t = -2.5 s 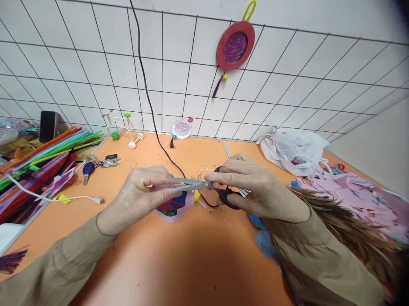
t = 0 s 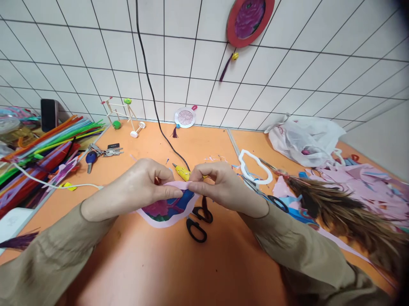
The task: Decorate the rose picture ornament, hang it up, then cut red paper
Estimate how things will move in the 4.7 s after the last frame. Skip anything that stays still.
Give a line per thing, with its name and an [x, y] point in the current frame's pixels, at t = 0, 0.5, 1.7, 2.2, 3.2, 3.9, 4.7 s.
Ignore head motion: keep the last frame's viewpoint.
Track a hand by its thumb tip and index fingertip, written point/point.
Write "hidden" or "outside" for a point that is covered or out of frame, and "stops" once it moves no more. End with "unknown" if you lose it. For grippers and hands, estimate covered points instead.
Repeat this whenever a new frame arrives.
pear-shaped pink rose ornament: [167, 207] [169, 196] [161, 164] [176, 153] [189, 154] [188, 153] [183, 151]
left hand: [181, 189]/[163, 200] [173, 164]/[163, 179] [155, 135]/[154, 147] [160, 137]/[157, 148] [183, 146]/[180, 157] [179, 145]/[173, 155] [165, 135]/[167, 151]
right hand: [183, 185]/[197, 193] [190, 176]/[201, 184] [178, 183]/[184, 183] [186, 177]/[188, 175] [199, 153]/[196, 155] [196, 158]/[194, 156] [192, 164]/[197, 166]

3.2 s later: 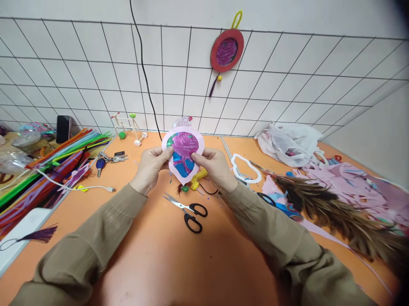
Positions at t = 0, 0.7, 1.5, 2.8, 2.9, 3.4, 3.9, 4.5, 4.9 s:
pear-shaped pink rose ornament: [183, 155] [182, 154] [179, 153] [176, 152] [177, 158] [177, 169] [183, 164] [159, 149] [179, 205]
yellow hot glue gun: [198, 178] [198, 178] [198, 178] [198, 178] [198, 178] hidden hidden [187, 178] [191, 181]
left hand: [178, 148]/[176, 157] [175, 148]/[171, 156] [165, 141]/[166, 153] [173, 132]/[171, 141] [176, 136]/[173, 146] [181, 145]/[176, 154] [187, 154]/[185, 156] [159, 148]/[156, 147] [184, 195]/[188, 201]
right hand: [190, 153]/[189, 156] [188, 157]/[188, 157] [186, 163]/[191, 166] [181, 167]/[181, 174] [184, 161]/[182, 164] [182, 167]/[180, 170] [188, 157]/[188, 163] [202, 183]/[197, 188] [197, 181]/[189, 178]

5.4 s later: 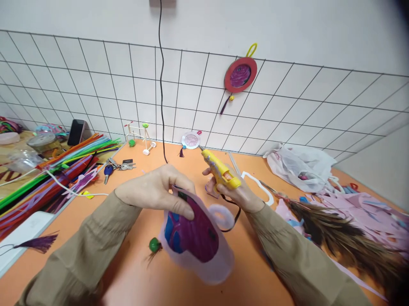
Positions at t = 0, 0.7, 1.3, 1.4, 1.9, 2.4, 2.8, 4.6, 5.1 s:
pear-shaped pink rose ornament: [194, 234] [186, 181] [184, 162] [181, 157] [180, 152] [179, 146] [171, 116] hidden [199, 62]
yellow hot glue gun: [221, 170] [223, 169] [208, 77] [204, 73] [202, 70] [202, 72] [203, 71] [233, 145] [231, 145]
left hand: [198, 216]/[198, 220] [189, 178]/[188, 174] [187, 153]/[185, 154] [184, 149]/[180, 150] [181, 143]/[175, 145] [181, 139]/[174, 140] [169, 114]/[166, 112] unknown
right hand: [216, 183]/[210, 173] [212, 176]/[209, 171] [203, 93]/[205, 92] [200, 86]/[203, 84] [197, 82]/[201, 81] [198, 83]/[201, 82] [200, 81]/[203, 79] [218, 150]/[216, 153] [215, 151]/[215, 153]

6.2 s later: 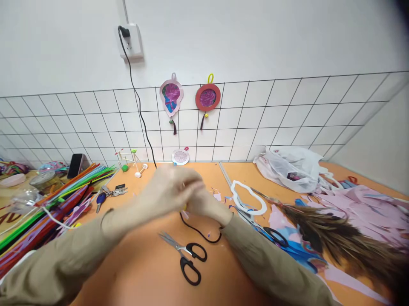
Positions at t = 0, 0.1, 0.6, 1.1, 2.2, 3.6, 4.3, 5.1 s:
yellow hot glue gun: [184, 192] [181, 196] [188, 209] [187, 212] hidden hidden [176, 193] [176, 193]
star-shaped pink rose ornament: hidden hidden hidden hidden [177, 208] [193, 206] [192, 219] [188, 219]
left hand: [197, 178]/[204, 184] [227, 280]/outside unknown

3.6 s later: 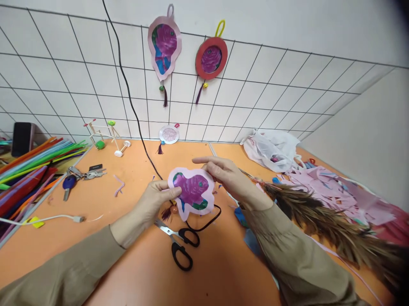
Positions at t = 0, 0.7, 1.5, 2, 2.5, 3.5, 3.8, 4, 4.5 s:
yellow hot glue gun: hidden [174, 179] [174, 179] [174, 179] [174, 179] [174, 179] [174, 179] [191, 190] [195, 194]
star-shaped pink rose ornament: [191, 191] [189, 205] [185, 206] [183, 203] [177, 190] [176, 190] [173, 194] [171, 189] [170, 187]
left hand: [187, 189]/[186, 198] [189, 191]/[187, 198] [190, 186]/[186, 199] [187, 184]/[184, 194] [177, 170]/[176, 184] [180, 177]/[177, 183] [180, 179]/[175, 186] [175, 173]/[171, 182] [171, 168]/[169, 178]
right hand: [201, 167]/[191, 164] [188, 182]/[187, 177] [183, 185]/[188, 186] [182, 187]/[183, 188] [183, 186]/[188, 188] [188, 172]/[194, 187] [194, 190]/[190, 193] [191, 199]/[181, 196] [190, 194]/[181, 188]

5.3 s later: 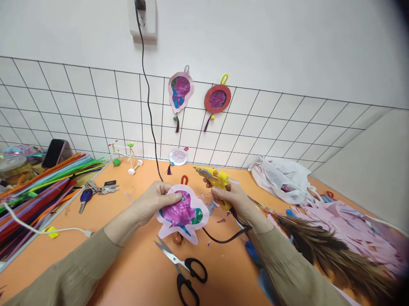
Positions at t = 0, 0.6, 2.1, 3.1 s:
yellow hot glue gun: [216, 181] [203, 186] [220, 180] [186, 212]
star-shaped pink rose ornament: [182, 212] [178, 208] [184, 194] hidden
left hand: [187, 195]/[183, 206] [183, 193]/[180, 202] [183, 193]/[178, 195] unknown
right hand: [211, 188]/[206, 182] [200, 187]/[196, 189] [208, 186]/[209, 184] [190, 227]/[187, 221]

